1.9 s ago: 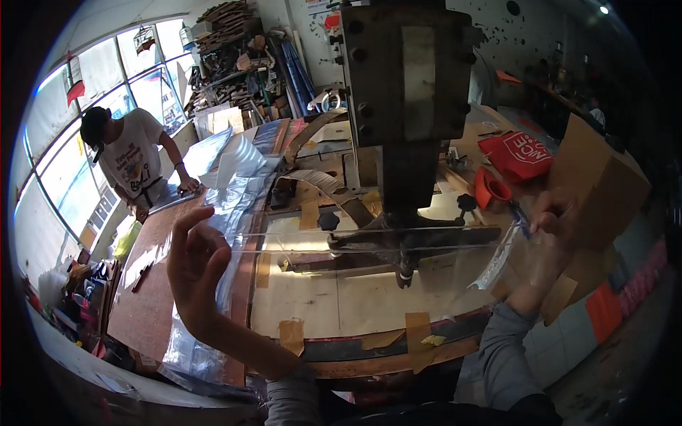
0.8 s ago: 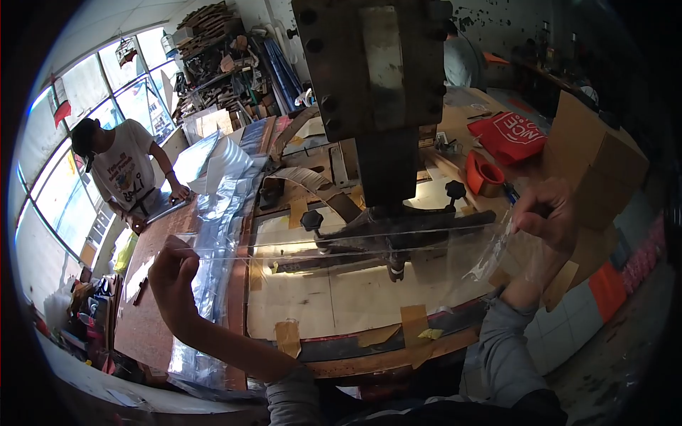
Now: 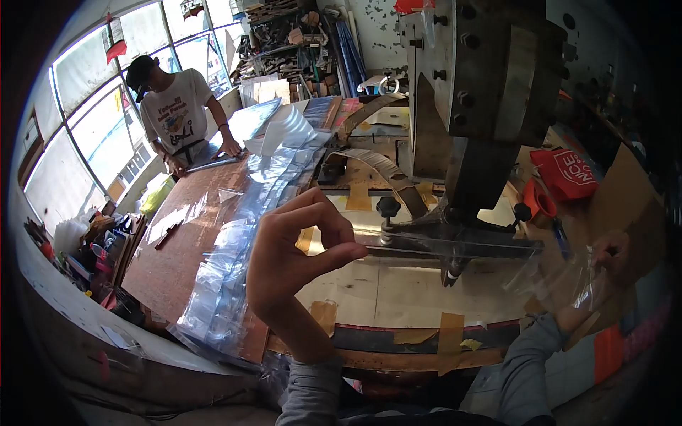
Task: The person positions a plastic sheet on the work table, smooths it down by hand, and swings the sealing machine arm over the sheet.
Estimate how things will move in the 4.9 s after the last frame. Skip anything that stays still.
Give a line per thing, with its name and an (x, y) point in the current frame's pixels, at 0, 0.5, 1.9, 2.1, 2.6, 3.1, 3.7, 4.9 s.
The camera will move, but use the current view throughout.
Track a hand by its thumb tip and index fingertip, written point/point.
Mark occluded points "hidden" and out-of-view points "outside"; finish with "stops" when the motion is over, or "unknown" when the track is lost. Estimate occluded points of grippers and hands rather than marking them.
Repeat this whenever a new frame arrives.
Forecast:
long clear plastic sheet: (474, 253) (465, 245) (366, 316) (383, 308) (396, 317) (390, 344) (379, 341) (394, 301)
left hand: (366, 253)/(343, 244) (359, 238)/(341, 231) (177, 259)/(178, 259) (224, 269)/(207, 254) (496, 368)/(496, 357) (196, 373)/(193, 366) (171, 362)/(163, 354) (380, 310)/(384, 286)
right hand: (601, 258)/(598, 263) (597, 258)/(594, 261) (512, 310)/(509, 305) (502, 302)/(501, 298) (479, 322)/(477, 317) (556, 301)/(552, 290) (522, 299)/(522, 291) (493, 321)/(487, 294)

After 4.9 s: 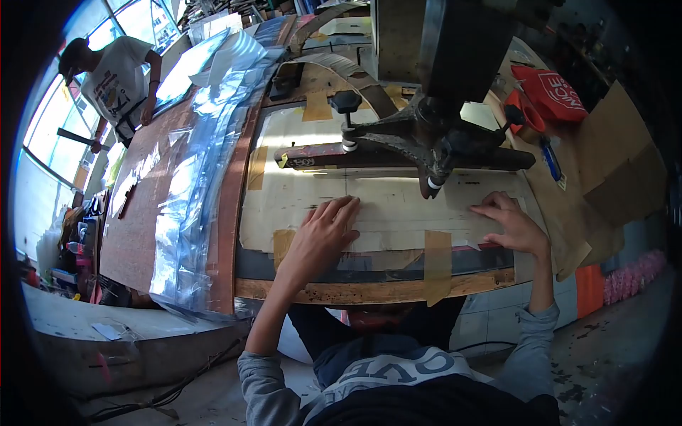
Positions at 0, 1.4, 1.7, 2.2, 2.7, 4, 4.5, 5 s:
long clear plastic sheet: (368, 220) (390, 249) (392, 240) (393, 197) (382, 188) (403, 197) (403, 196) (412, 192)
left hand: (352, 232)/(353, 203) (353, 298)/(355, 248) (350, 287)/(353, 246) (362, 232)/(355, 196) (354, 216)/(337, 180) (350, 212)/(340, 183) stops
right hand: (484, 241)/(475, 209) (483, 275)/(484, 246) (488, 271)/(494, 236) (495, 211)/(490, 188) (480, 210)/(493, 189) (485, 205)/(495, 188) (489, 200)/(496, 185) (501, 199)/(504, 184)

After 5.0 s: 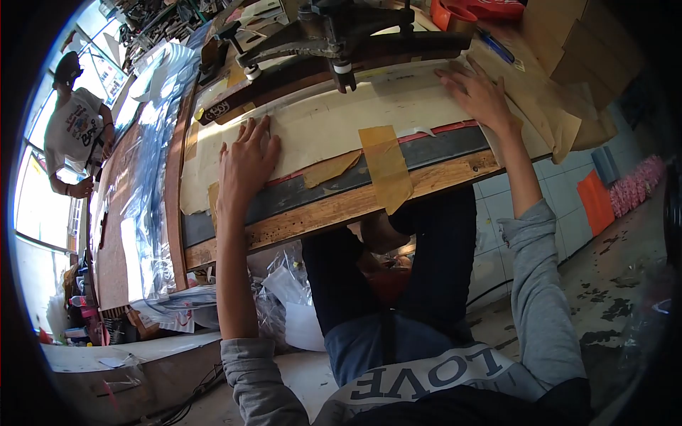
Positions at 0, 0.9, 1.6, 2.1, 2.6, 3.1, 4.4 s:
long clear plastic sheet: (336, 102) (340, 100) (343, 96) (347, 99) (354, 99) (337, 95) (332, 103)
left hand: (273, 137)/(265, 117) (275, 136)/(267, 117) (271, 138)/(262, 121) (269, 141)/(260, 122) (271, 140)/(262, 121) (270, 140)/(261, 120) (257, 136)/(252, 126)
right hand: (445, 84)/(445, 71) (460, 72)/(462, 54) (498, 62)/(498, 52) (539, 54)/(541, 50) (555, 80)/(542, 65) (477, 85)/(470, 71) (458, 75)/(463, 65)

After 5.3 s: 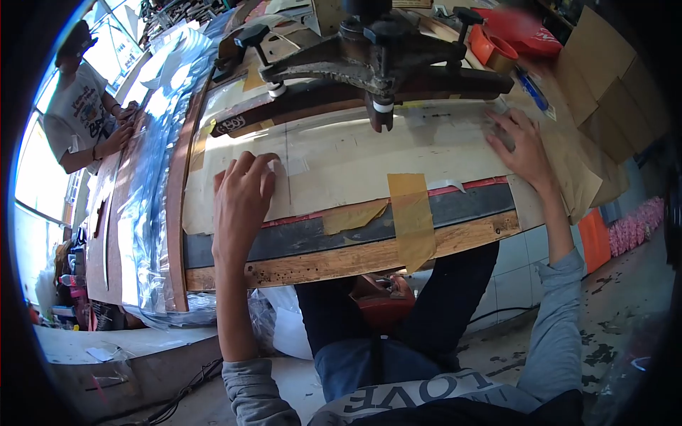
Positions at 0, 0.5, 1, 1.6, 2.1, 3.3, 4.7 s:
long clear plastic sheet: (362, 134) (343, 150) (405, 278) (342, 372) (356, 354) (357, 398) (309, 137)
left hand: (272, 174)/(270, 162) (271, 207)/(262, 190) (311, 263)/(276, 231) (297, 383)/(284, 383) (281, 372)/(280, 361) (181, 384)/(151, 383) (165, 214)/(150, 192)
right hand: (492, 139)/(491, 119) (509, 114)/(508, 112) (462, 293)/(473, 285) (409, 374)/(401, 351) (453, 348)/(453, 327) (586, 286)/(578, 276) (508, 127)/(513, 122)

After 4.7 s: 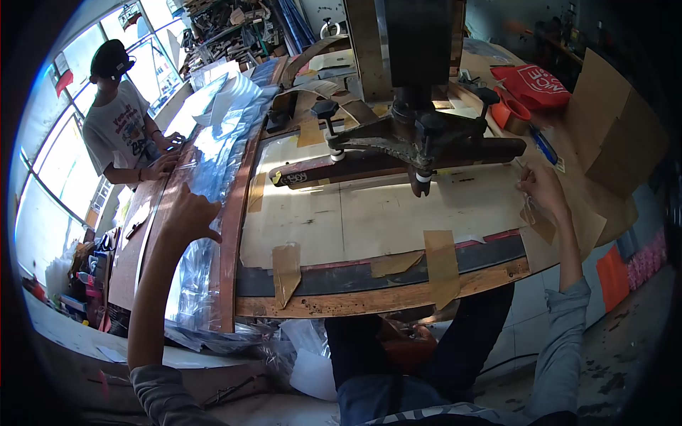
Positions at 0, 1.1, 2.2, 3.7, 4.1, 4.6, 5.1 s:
long clear plastic sheet: (362, 197) (377, 212) (379, 209) (367, 207) (368, 208) (378, 206) (363, 200)
left hand: (220, 245)/(207, 222) (300, 252)/(294, 217) (296, 243)/(282, 211) (295, 229)/(280, 204) (292, 229)/(280, 204) (290, 231)/(279, 204) (283, 235)/(263, 212)
right hand: (521, 186)/(525, 180) (474, 207)/(480, 182) (477, 207)/(484, 190) (478, 202)/(482, 181) stops

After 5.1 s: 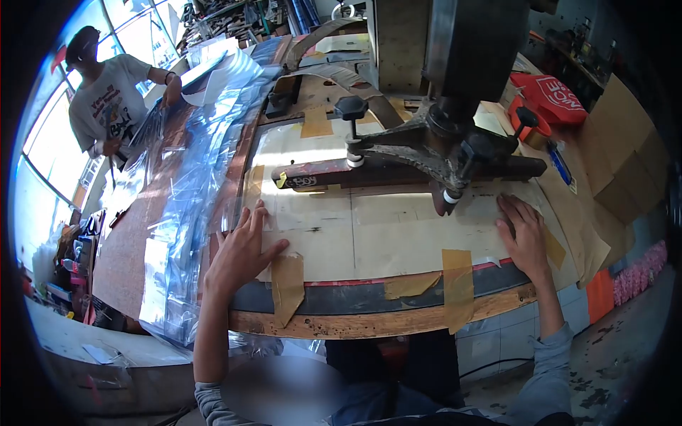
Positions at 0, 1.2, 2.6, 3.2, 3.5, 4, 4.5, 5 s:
long clear plastic sheet: (378, 210) (377, 219) (372, 216) (379, 216) (377, 218) (387, 222) stops
left hand: (284, 243)/(260, 213) (249, 218)/(244, 215) (250, 228)/(246, 217) (244, 224)/(240, 218) (242, 239)/(236, 226) (416, 299)/(405, 261) (429, 297)/(417, 260) (428, 296)/(417, 261)
right hand: (500, 223)/(503, 199) (506, 224)/(509, 206) (509, 224)/(509, 208) (510, 232)/(511, 211) (510, 232)/(511, 211) (461, 277)/(477, 245) (459, 277)/(466, 251) (460, 277)/(466, 250)

